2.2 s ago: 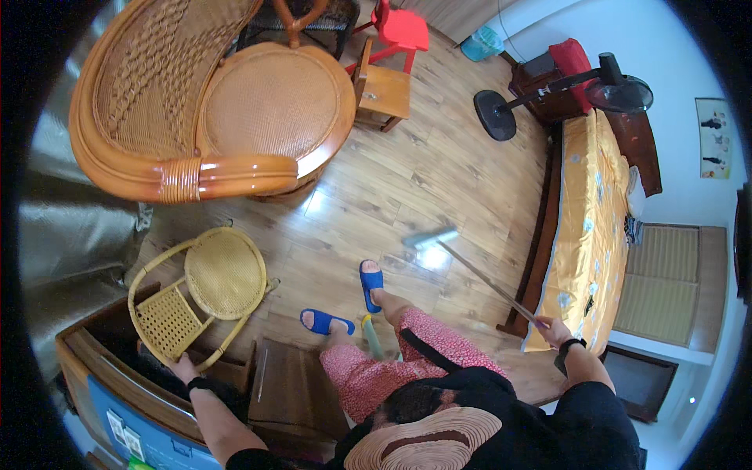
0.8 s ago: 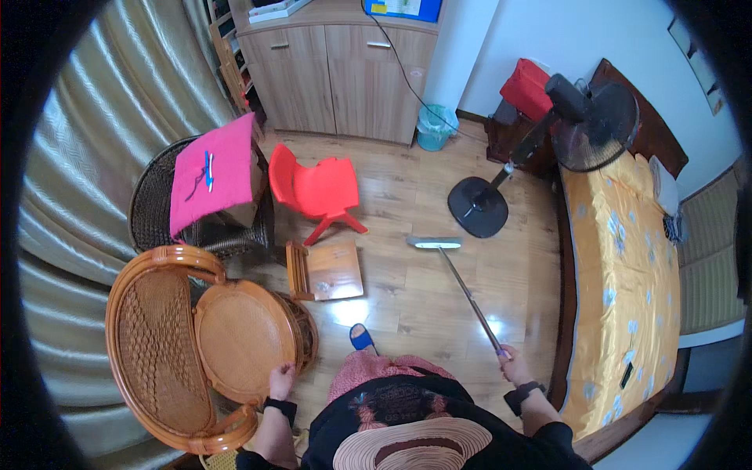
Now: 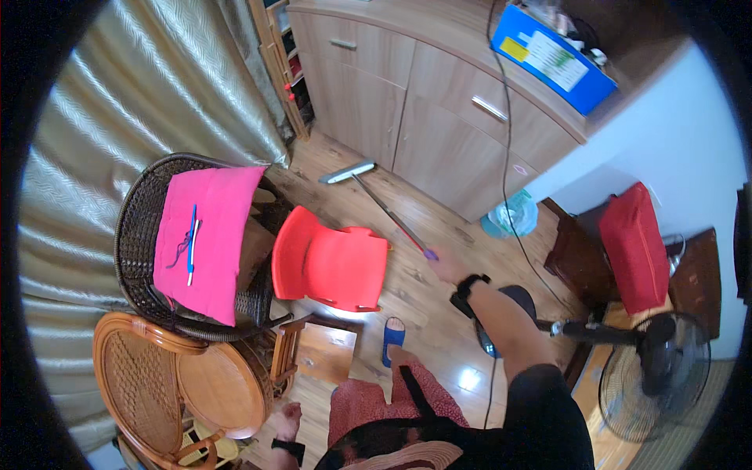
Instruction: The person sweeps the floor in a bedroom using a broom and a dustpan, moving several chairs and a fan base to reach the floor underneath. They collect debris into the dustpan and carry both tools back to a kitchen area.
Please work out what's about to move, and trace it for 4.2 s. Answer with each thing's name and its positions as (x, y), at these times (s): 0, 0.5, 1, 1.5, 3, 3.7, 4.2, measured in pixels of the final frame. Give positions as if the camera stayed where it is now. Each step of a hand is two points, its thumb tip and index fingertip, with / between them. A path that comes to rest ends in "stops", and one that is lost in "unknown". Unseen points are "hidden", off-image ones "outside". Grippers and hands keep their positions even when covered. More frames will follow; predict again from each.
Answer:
long-handled broom with purple grip: (389, 213) (371, 202) (474, 324) (508, 334) (500, 321) (454, 396) (462, 387)
small red plastic chair: (331, 264) (331, 264) (329, 264) (354, 270) (405, 225) (387, 221) (394, 220)
left hand: (298, 409)/(298, 406) (293, 376)/(289, 368) (290, 282)/(264, 271) (308, 279)/(305, 271) (356, 188)/(357, 176) (337, 198)/(337, 189) (319, 303)/(324, 298)
right hand: (427, 260)/(425, 252) (413, 236)/(411, 233) (500, 402)/(500, 396) (493, 410)/(500, 402) (478, 394)/(487, 385) outside/(439, 466) (446, 460)/(453, 450)

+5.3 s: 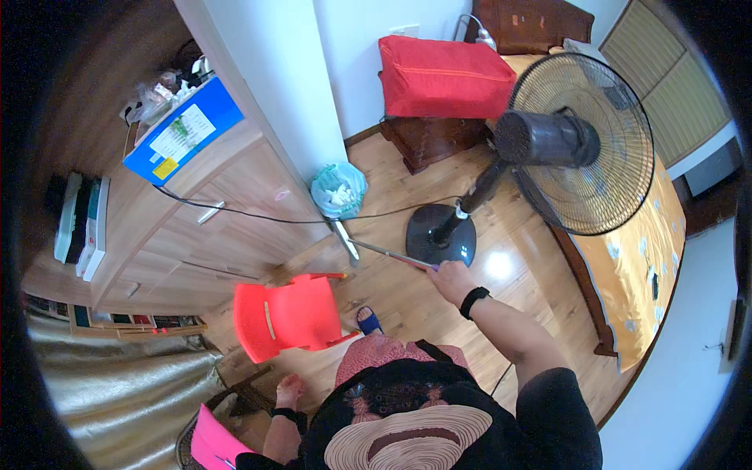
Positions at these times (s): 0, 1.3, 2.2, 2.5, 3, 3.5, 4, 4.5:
long-handled broom with purple grip: (388, 253) (397, 186) (427, 289) (489, 347) (563, 327) (590, 360) (546, 233) (513, 186)
left hand: (301, 382)/(299, 376) (288, 364)/(286, 355) (290, 336)/(292, 332) (323, 321)/(325, 317) (377, 345)/(378, 339) (402, 298)/(405, 292) (442, 323)/(439, 322) (466, 317)/(461, 317)
right hand: (437, 276)/(440, 274) (431, 225)/(432, 224) (462, 347)/(460, 337) (528, 401)/(525, 390) (567, 381)/(567, 375) (595, 398)/(594, 396) (549, 294)/(549, 290) (508, 232)/(509, 225)

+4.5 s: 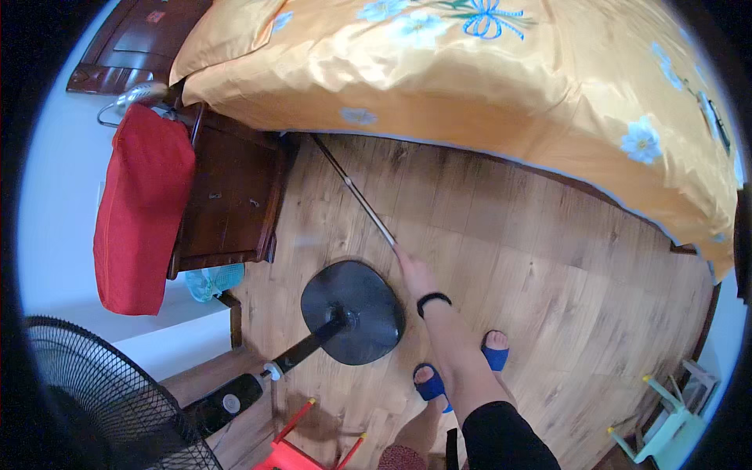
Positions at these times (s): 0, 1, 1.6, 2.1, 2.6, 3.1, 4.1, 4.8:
long-handled broom with purple grip: (349, 183) (566, 377) (490, 221) (599, 263) (623, 405) (610, 422) outside outside
left hand: outside outside outside/(413, 456) (398, 466)/(409, 450) (420, 452)/(423, 442) (461, 433)/(461, 422) (609, 394)/(607, 386) (589, 387)/(584, 375)
right hand: (402, 263)/(397, 247) outside (519, 302)/(519, 298) (570, 342)/(577, 337) outside outside outside outside

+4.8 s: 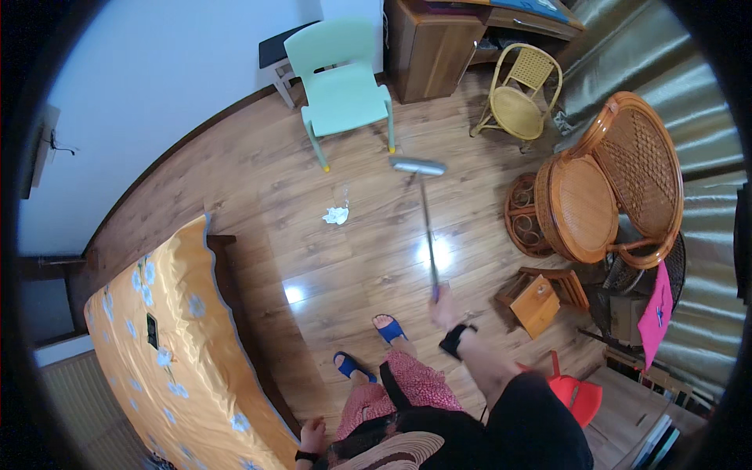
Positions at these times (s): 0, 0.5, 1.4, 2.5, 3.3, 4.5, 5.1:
long-handled broom with purple grip: (428, 230) (437, 275) (475, 311) (186, 202) (400, 396) (185, 192) (190, 155)
left hand: (323, 425)/(323, 421) (318, 378)/(320, 372) (424, 365)/(429, 348) (153, 235)/(153, 229) (348, 381)/(357, 380) (154, 231)/(154, 220) (151, 176)/(151, 168)
right hand: (430, 295)/(435, 287) (451, 356)/(453, 338) (429, 347)/(434, 328) (172, 225)/(174, 220) (370, 375)/(373, 373) (182, 217)/(182, 212) (184, 179)/(183, 173)

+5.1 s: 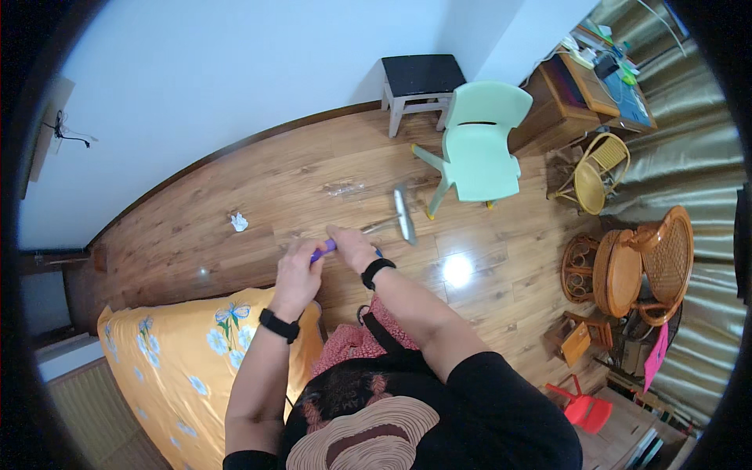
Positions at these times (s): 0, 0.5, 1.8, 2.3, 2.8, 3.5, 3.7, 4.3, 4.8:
long-handled broom with purple grip: (370, 228) (261, 173) (147, 209) (154, 190) (178, 196) (193, 206) (194, 209) (126, 242) (128, 268)
left hand: (319, 258)/(319, 247) (258, 198)/(262, 186) (158, 200)/(156, 192) (155, 176)/(144, 170) (170, 173)/(155, 183) (338, 229)/(333, 235) (344, 219)/(342, 227) (322, 245)/(323, 249) (252, 280)/(254, 283)
right hand: (334, 245)/(332, 236) (249, 215)/(254, 209) (170, 219)/(168, 218) (180, 197)/(177, 195) (194, 188)/(189, 199) (168, 185)/(170, 186) (167, 190)/(171, 191) (111, 219)/(113, 219) (108, 240)/(112, 239)

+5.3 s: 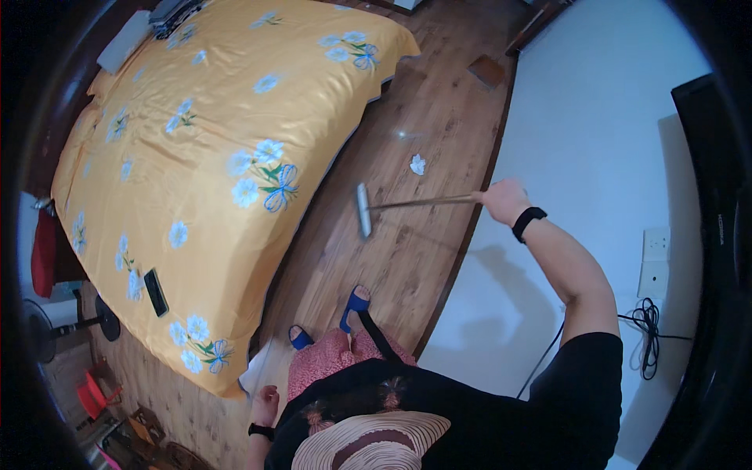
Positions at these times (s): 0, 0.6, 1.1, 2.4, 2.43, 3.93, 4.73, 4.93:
long-handled broom with purple grip: (428, 202) (486, 202) (416, 322) (469, 194) (474, 185) (497, 171) (470, 269) (487, 218)
left hand: (275, 395)/(274, 389) (253, 318)/(255, 312) (307, 200)/(316, 195) (464, 165)/(475, 160) (467, 156)/(478, 151) (477, 143)/(488, 138) (464, 232)/(471, 233) (479, 176)/(486, 176)
right hand: (487, 202)/(479, 200) (524, 233)/(523, 231) (388, 376)/(387, 368) (442, 178)/(446, 180) (444, 169)/(447, 171) (455, 158)/(460, 158) (439, 248)/(441, 248) (453, 196)/(455, 195)

